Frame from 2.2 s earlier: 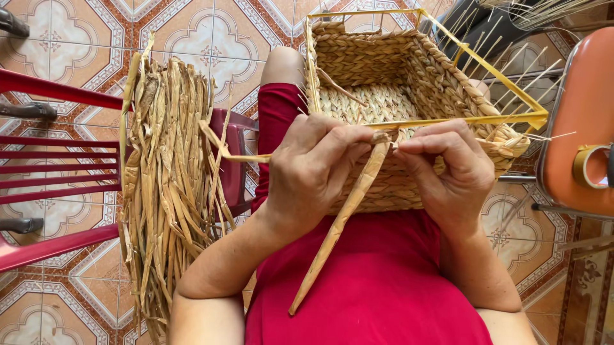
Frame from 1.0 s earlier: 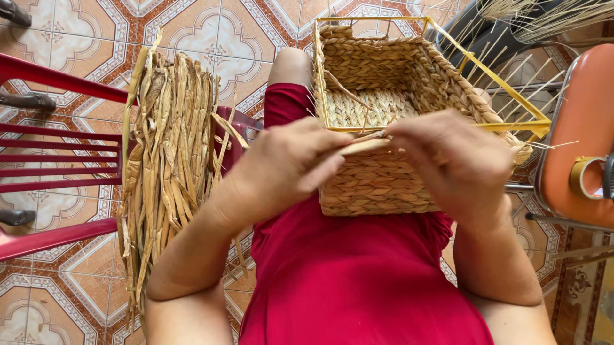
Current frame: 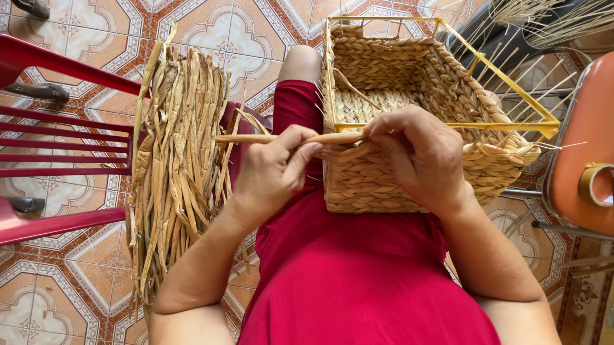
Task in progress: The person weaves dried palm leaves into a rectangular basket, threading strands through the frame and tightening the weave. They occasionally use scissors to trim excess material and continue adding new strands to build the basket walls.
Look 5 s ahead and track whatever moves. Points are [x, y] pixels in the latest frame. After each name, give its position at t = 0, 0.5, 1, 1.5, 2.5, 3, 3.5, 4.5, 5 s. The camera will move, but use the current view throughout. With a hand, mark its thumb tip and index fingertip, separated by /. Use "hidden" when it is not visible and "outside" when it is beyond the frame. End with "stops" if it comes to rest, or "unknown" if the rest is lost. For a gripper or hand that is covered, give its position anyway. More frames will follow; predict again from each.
rectangular woven basket with yellow wire frame: [414, 117] [404, 117] [394, 113] [387, 114] [401, 100] [404, 96] [401, 91] [397, 91] [397, 100]
short thick dried leaf strand: [288, 139] [291, 139] [279, 136] [351, 158] [335, 182] [339, 192] [341, 192] [340, 190] [336, 190]
long tapered dried leaf strand: [257, 123] [251, 169] [203, 145] [246, 97] [257, 164] [281, 205] [289, 217] [312, 203] [322, 165]
left hand: [320, 141]/[319, 135] [358, 158]/[349, 150] [336, 134]/[321, 120] [348, 177]/[334, 167] [358, 124]/[353, 111] [357, 135]/[357, 115] stops
right hand: [375, 130]/[379, 126] [372, 125]/[381, 116] [342, 136]/[344, 119] [355, 126]/[354, 116] [364, 102]/[355, 105] [361, 109]/[349, 110] [380, 101]/[378, 100] [387, 91]/[381, 89] [378, 115]/[358, 103]

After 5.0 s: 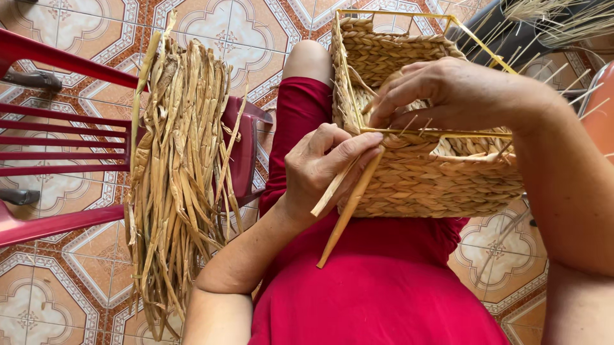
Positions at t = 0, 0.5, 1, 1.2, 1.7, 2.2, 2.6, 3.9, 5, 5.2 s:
rectangular woven basket with yellow wire frame: [424, 123] [417, 123] [413, 123] [412, 122] [411, 123] [409, 124] [414, 123] [411, 125] [422, 122] [421, 121]
long tapered dried leaf strand: [336, 184] [413, 103] [401, 101] [400, 102] [402, 106] [400, 114] [398, 113] [240, 101] [245, 146] [231, 145]
left hand: [378, 152]/[375, 135] [349, 138]/[349, 121] [347, 138]/[346, 122] [348, 139]/[345, 121] [348, 137]/[347, 121] [351, 129]/[348, 118] [349, 125]/[350, 127] unknown
right hand: [394, 129]/[374, 115] [449, 84]/[441, 75] [446, 86]/[438, 76] [449, 87]/[441, 79] [450, 94]/[442, 85] [447, 106]/[433, 101] [437, 114]/[430, 104] [440, 99]/[439, 76] [379, 139]/[352, 99] [380, 126]/[351, 91]

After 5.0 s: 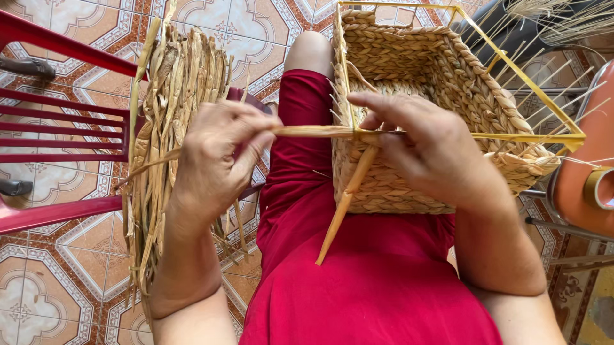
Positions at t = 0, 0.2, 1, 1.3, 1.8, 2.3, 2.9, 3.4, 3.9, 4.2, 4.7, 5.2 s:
rectangular woven basket with yellow wire frame: [427, 115] [426, 114] [430, 108] [438, 108] [421, 79] [423, 89] [422, 76] [431, 70] [416, 74] [439, 63] [434, 64] [427, 68]
short thick dried leaf strand: [345, 201] [346, 194] [337, 116] [388, 61] [568, 47] [542, 113] [557, 67] [530, 75] [519, 80] [518, 76] [539, 67] hidden
long tapered dried leaf strand: [245, 134] [230, 132] [230, 132] [230, 132] [230, 132] [230, 132] outside [605, 72] [569, 81] [452, 60] outside [463, 14]
left hand: [276, 135]/[269, 125] [347, 188]/[315, 158] [357, 126]/[353, 120] [309, 56]/[319, 41] [307, 15]/[299, 16] [326, 58]/[310, 44] [545, 86]/[550, 76] [557, 79]/[563, 56] [504, 87]/[517, 55] [502, 86]/[514, 71] [556, 64]/[551, 57] [552, 72]/[554, 55]
right hand: [383, 131]/[356, 88] [384, 118]/[355, 81] [359, 129]/[363, 103] [458, 80]/[464, 79] outside [568, 100]/[569, 94] [566, 74]/[576, 69] [557, 80]/[562, 72] [557, 68]/[560, 66] [575, 71]/[581, 55] [556, 65]/[567, 59] [549, 68]/[554, 59]

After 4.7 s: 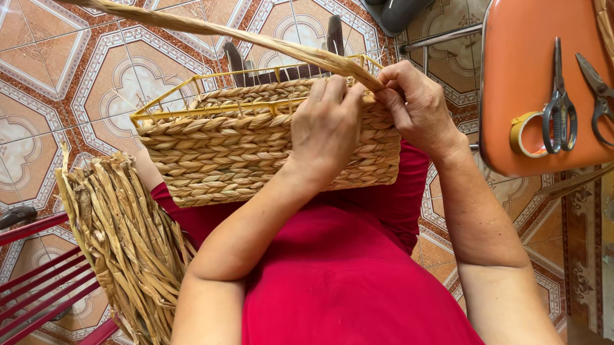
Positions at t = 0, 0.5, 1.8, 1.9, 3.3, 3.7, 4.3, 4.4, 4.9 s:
short thick dried leaf strand: [365, 96] hidden [361, 81] [365, 79] [346, 97] stops
long tapered dried leaf strand: [230, 34] [242, 119] [223, 151] [222, 151] [213, 164] [243, 189] [200, 206] stops
left hand: [367, 101]/[360, 95] [366, 111]/[359, 95] [349, 98]/[347, 87] [352, 97]/[350, 88] [300, 120]/[290, 110] [257, 190]/[251, 181] [63, 228]/[65, 230] [46, 227]/[54, 230] [90, 201]/[75, 209]
right hand: [379, 88]/[384, 82] [375, 92]/[371, 87] [364, 88]/[365, 81] [366, 88]/[368, 80] [383, 74]/[382, 68] [369, 88]/[383, 69] [340, 101]/[340, 86] [338, 103]/[335, 87] [343, 101]/[333, 85]

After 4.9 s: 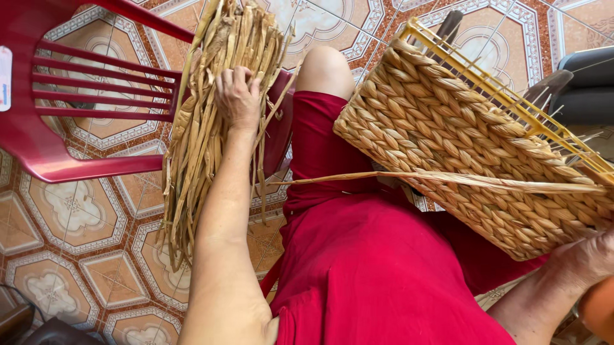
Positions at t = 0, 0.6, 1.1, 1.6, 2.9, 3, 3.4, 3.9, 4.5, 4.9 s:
long broad dried leaf strand: hidden [206, 61] [353, 128] [360, 126] [476, 192] [490, 200] [470, 203] [461, 139] [433, 135] [440, 137]
left hand: [261, 63]/[248, 60] [210, 34]/[219, 26] [337, 103]/[327, 89] [36, 100]/[29, 108] [279, 134]/[276, 118] [291, 119]/[292, 99] [509, 236]/[561, 220] [598, 242]/outside [568, 220]/[596, 201] [612, 204]/outside
right hand: outside outside [484, 163]/[483, 164] [454, 139]/[496, 101] unknown

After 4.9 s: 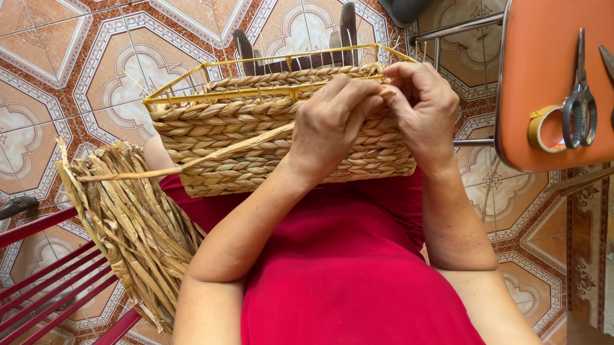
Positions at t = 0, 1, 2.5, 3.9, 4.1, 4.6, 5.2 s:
long tapered dried leaf strand: hidden hidden [227, 196] [217, 127] [224, 128] [226, 130] [214, 143]
long broad dried leaf strand: [235, 148] [240, 162] [280, 139] [209, 109] [200, 93] [274, 217] [220, 120]
left hand: [376, 98]/[373, 85] [365, 120]/[365, 78] [362, 81]/[364, 62] [335, 105]/[313, 100] [339, 93]/[333, 90] [347, 71]/[341, 72] [304, 104]/[292, 101]
right hand: [389, 86]/[392, 75] [378, 65]/[382, 60] [376, 69]/[377, 63] [348, 80]/[349, 72] [349, 78]/[351, 71] [360, 73]/[359, 70] [350, 85]/[348, 78]

